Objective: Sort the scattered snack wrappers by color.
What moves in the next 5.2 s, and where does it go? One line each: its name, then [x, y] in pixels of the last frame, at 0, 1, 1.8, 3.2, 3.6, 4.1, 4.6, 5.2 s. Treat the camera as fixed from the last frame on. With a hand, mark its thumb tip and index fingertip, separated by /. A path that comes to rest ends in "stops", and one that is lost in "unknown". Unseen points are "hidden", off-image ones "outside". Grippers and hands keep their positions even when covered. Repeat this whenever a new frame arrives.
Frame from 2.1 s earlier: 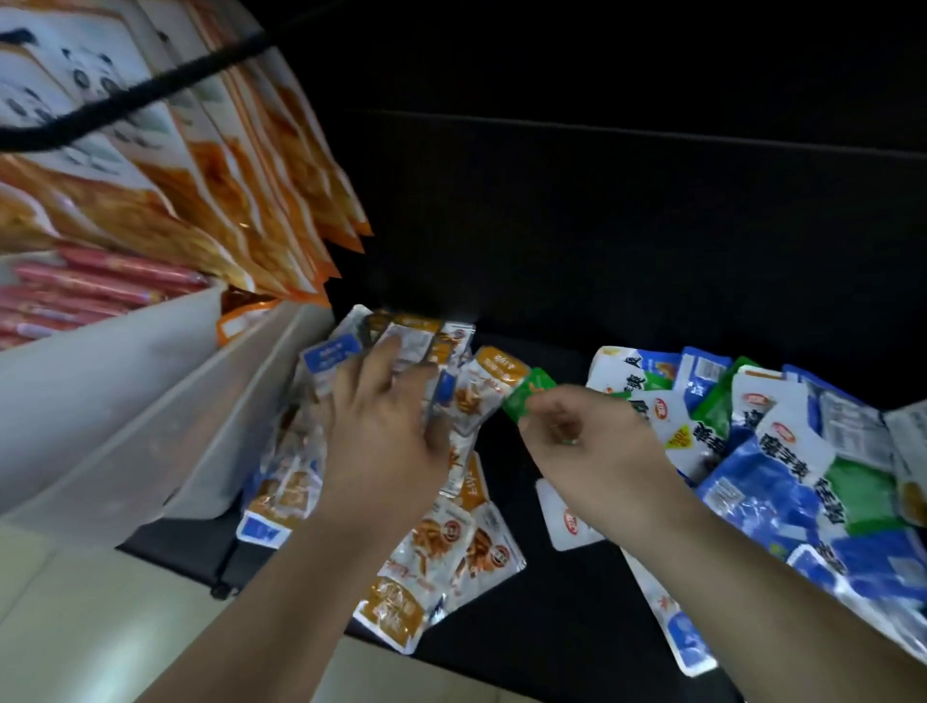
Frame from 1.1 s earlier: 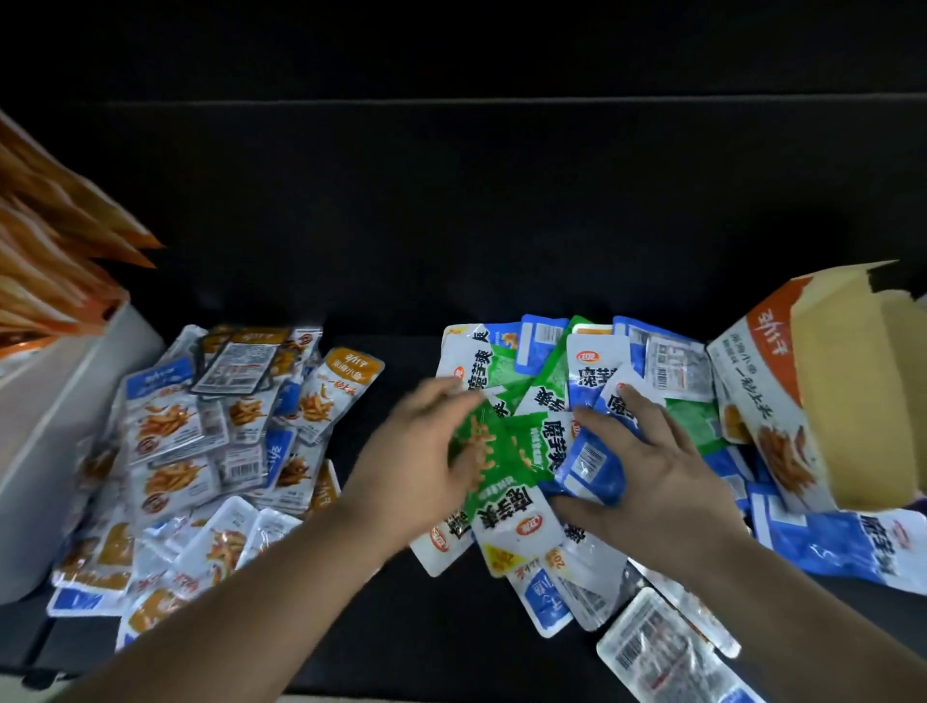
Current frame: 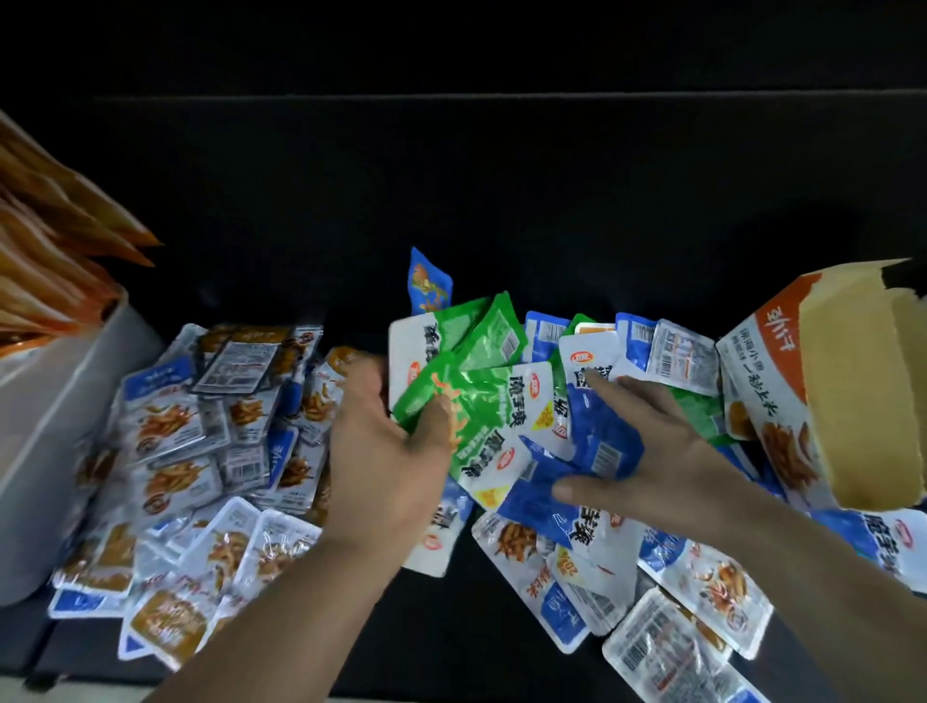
blue and white fish snack packet: [530, 577] [530, 577] [530, 577] [491, 579] [492, 555] [571, 595] [578, 566] [465, 561]
silver and blue fish snack packet: [678, 659] [678, 659] [678, 659] [678, 659] [678, 659] outside [689, 649] [680, 621]
bunch of green konjac snack packets: [471, 399] [626, 442] [616, 447] [620, 411] [619, 417] [650, 430] stops
left hand: [444, 399]/[426, 374] [597, 440]/[561, 366] [546, 436]/[539, 437] [481, 611]/[441, 550] [486, 580]/[466, 537] [566, 577]/[552, 568] [577, 561]/[560, 550] [474, 570]/[469, 525]
right hand: [555, 484]/[585, 360] [603, 483]/[596, 410] [614, 442]/[623, 386] [574, 492]/[588, 429] [574, 500]/[586, 418] [632, 620]/[661, 485] [649, 577]/[660, 491] [682, 697]/[686, 617]

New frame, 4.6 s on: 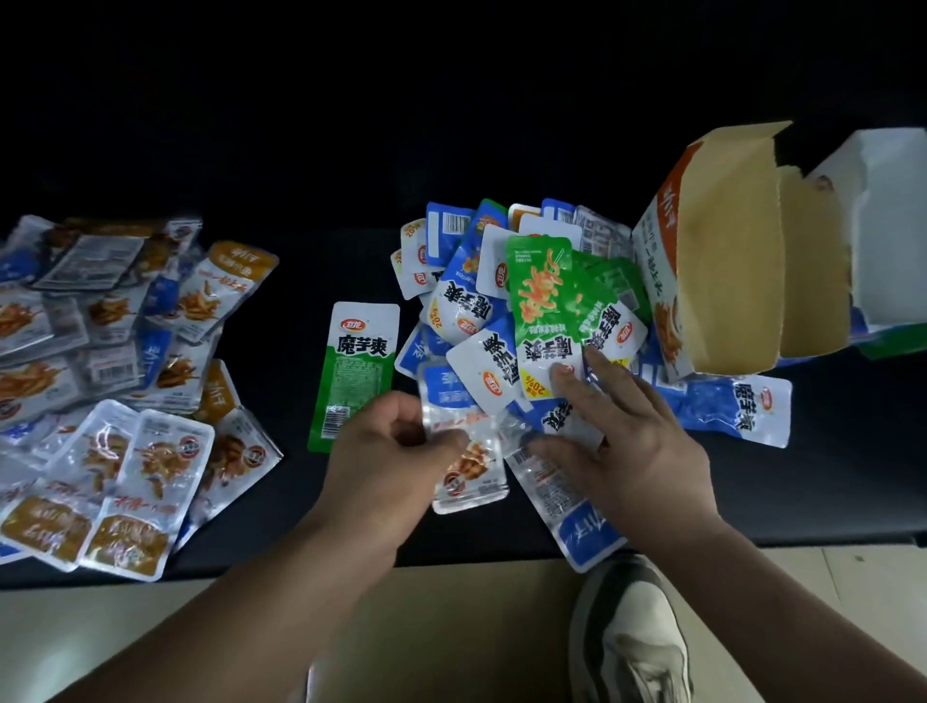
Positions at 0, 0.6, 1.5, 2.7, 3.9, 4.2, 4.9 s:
blue and white fish snack packet: [462, 435] [354, 439] [381, 498] [101, 331] [19, 306] stops
silver and blue fish snack packet: [565, 500] [564, 481] [393, 397] [11, 311] [244, 278] stops
silver and blue fish snack packet: hidden hidden hidden hidden [424, 396] [423, 393] [364, 407]
bunch of green konjac snack packets: [546, 312] [546, 312] [546, 312] [546, 312] [546, 312] [546, 312] [592, 281]
left hand: [468, 435]/[451, 426] [365, 449]/[359, 409] [379, 491]/[378, 436] [157, 397]/[160, 357] [320, 405]/[331, 365] [431, 385]/[414, 345] [364, 379]/[348, 383]
right hand: [535, 444]/[553, 371] [560, 541]/[569, 477] [376, 408]/[377, 438] [251, 356]/[246, 343] [453, 427]/[463, 329] [491, 436]/[495, 350] [555, 338]/[557, 318]

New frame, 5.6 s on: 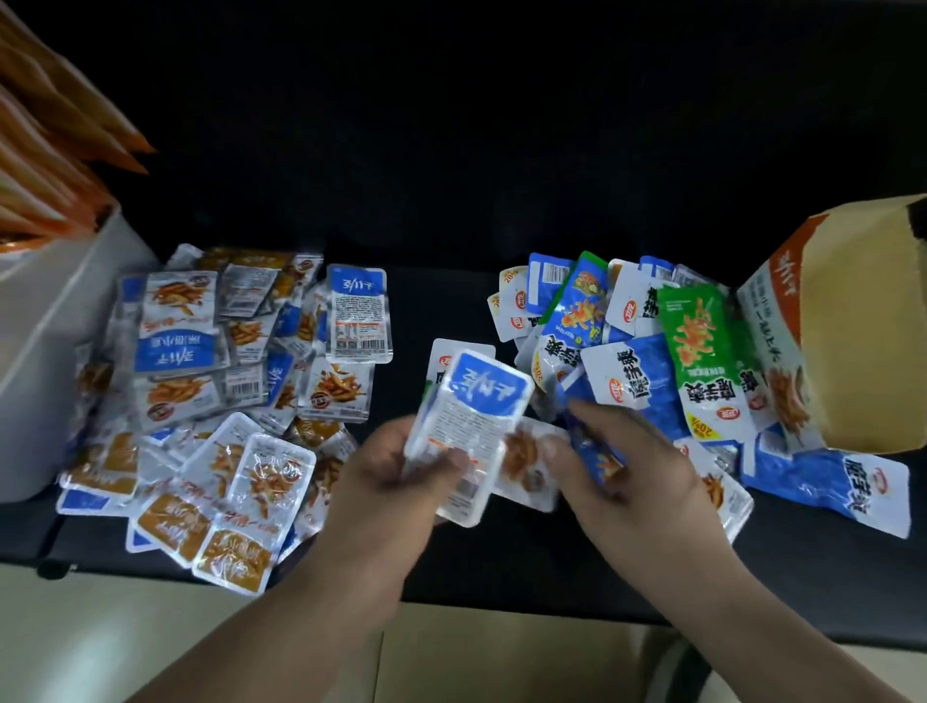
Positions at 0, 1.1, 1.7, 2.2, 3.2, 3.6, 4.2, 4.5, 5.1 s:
green and white konjac snack packet: [449, 365] [449, 365] [449, 365] [449, 365] [449, 365] [449, 365] [462, 432] [463, 435] [520, 456]
silver and blue fish snack packet: [466, 435] [654, 407] [638, 408] [641, 407] [213, 370] [222, 372] [271, 411] [271, 411] [348, 373]
blue and white fish snack packet: [530, 464] hidden [535, 423] [535, 470] [327, 460] [248, 346] [278, 355] stops
left hand: [465, 459]/[462, 419] [559, 399]/[554, 363] [548, 434]/[536, 391] [535, 468]/[525, 432] [306, 427]/[302, 395] [256, 413]/[246, 337] [266, 553]/[289, 475] [266, 473]/[279, 436] [394, 472]/[383, 429]
right hand: [547, 450]/[552, 419] [673, 439]/[662, 375] [648, 430]/[662, 387] [645, 434]/[658, 386] [350, 441]/[340, 378] [366, 429]/[356, 411] [427, 502]/[430, 450] [434, 507]/[439, 442] [499, 516]/[502, 483]

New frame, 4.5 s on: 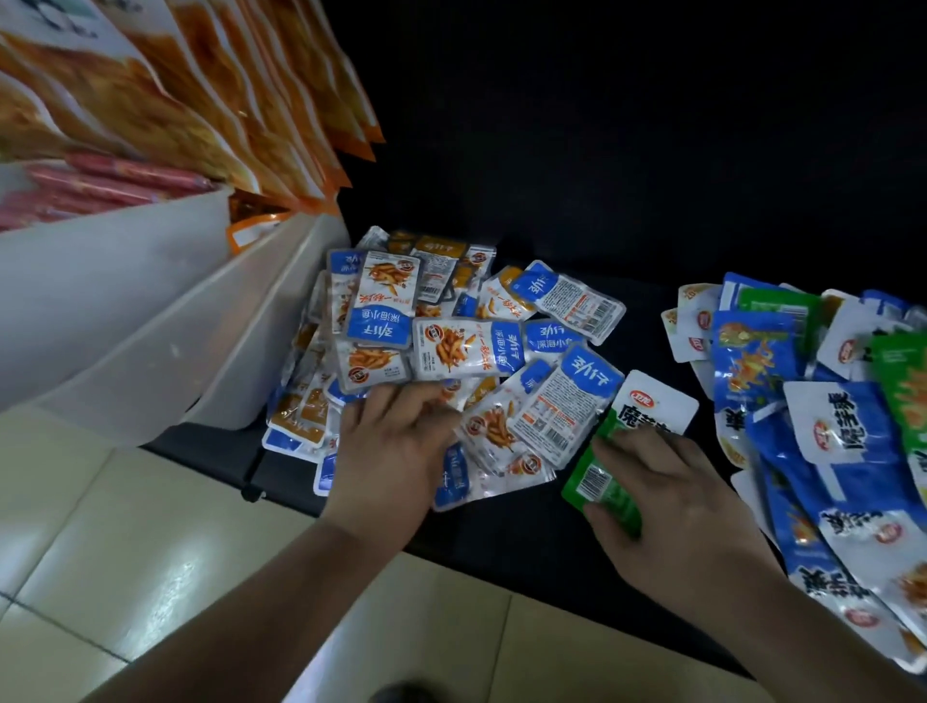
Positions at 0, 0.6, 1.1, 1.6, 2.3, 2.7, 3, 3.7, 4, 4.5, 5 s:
green and white konjac snack packet: [630, 452] [709, 488] [803, 550] [803, 550] [803, 550] [803, 550] hidden hidden hidden hidden hidden
silver and blue fish snack packet: [566, 404] [539, 370] [507, 370] stops
bunch of green konjac snack packets: [905, 399] [905, 399] [905, 399] [905, 399] [905, 399] [905, 399] [905, 399] [893, 477] [895, 510] [864, 519] [891, 549]
blue and white konjac snack packet: hidden hidden hidden hidden [891, 533] [814, 517] [797, 441] [728, 526] stops
left hand: [432, 449]/[448, 418] [558, 475]/[542, 429] [726, 344]/[703, 282] [777, 382]/[778, 384] [654, 441]/[637, 391] [708, 511]/[712, 449] [837, 607]/outside outside outside/[923, 585] [914, 577]/[912, 508] outside/[908, 589]
right hand: [592, 518]/[602, 454] [681, 547]/[674, 512] [852, 457]/[842, 414] [832, 487]/[894, 387] [833, 560]/[901, 452] [790, 569]/[829, 481] outside outside outside outside outside

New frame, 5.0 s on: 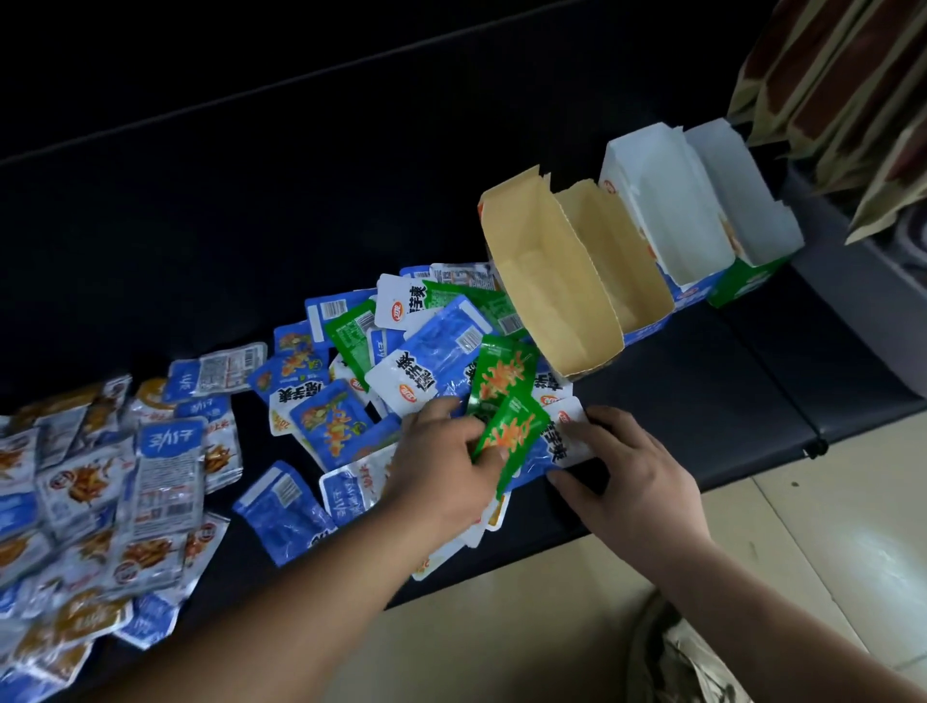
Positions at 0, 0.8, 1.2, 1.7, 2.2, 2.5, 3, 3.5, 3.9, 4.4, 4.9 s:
bunch of green konjac snack packets: [505, 428] [511, 435] [441, 474] [462, 498] [482, 502] [401, 503] [439, 489] [483, 501] [647, 378] [864, 392] [816, 337]
blue and white konjac snack packet: [284, 515] [284, 515] [284, 515] [284, 515] [284, 515] [284, 515] [289, 539] [399, 470] [672, 419] [838, 391] [753, 362]
blue and white konjac snack packet: [547, 445] [544, 464] [529, 463] [544, 480] [522, 483] hidden hidden hidden hidden hidden [869, 359]
left hand: [504, 449]/[484, 459] [510, 443]/[488, 383] [449, 462]/[447, 440] [464, 490]/[463, 473] [484, 497]/[469, 487] [429, 500]/[427, 474] [330, 544]/[276, 498] [414, 466]/[369, 395] [651, 437]/[624, 398] [672, 423]/[646, 370] [583, 487]/[572, 452]
right hand: [556, 477]/[566, 433] [551, 449]/[559, 423] [545, 452]/[582, 444] [560, 464]/[589, 448] [520, 423]/[500, 434] [419, 497]/[422, 423] [458, 460]/[461, 453] [487, 453]/[498, 410] [668, 410]/[656, 375] [791, 381]/[880, 321] [702, 397]/[711, 372]

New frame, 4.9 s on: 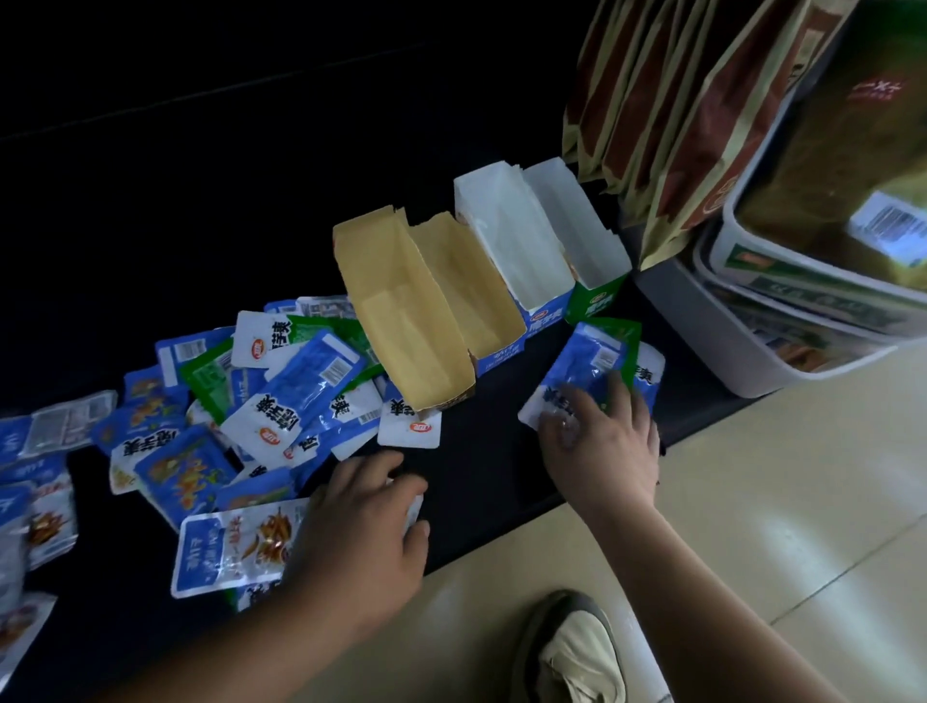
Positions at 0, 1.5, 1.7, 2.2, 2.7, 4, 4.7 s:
orange and white cardboard snack box: [403, 309] [403, 309] [403, 309] [403, 309] [403, 309] [403, 309] [501, 265]
bunch of green konjac snack packets: [616, 355] [618, 385] stops
blue and white konjac snack packet: [647, 374] [623, 406] stops
blue and white fish snack packet: [243, 546] [252, 518] [230, 534] [20, 589] outside outside hidden
left hand: [431, 516]/[429, 480] [267, 499]/[256, 489] [241, 522]/[238, 504] [63, 585]/[38, 544] outside [267, 562]/[255, 491] [354, 450]/[399, 331]
right hand: [551, 413]/[562, 388] [291, 508]/[281, 495] [303, 501]/[292, 485] [82, 576]/[76, 541] outside [323, 469]/[334, 482] [419, 370]/[433, 362]

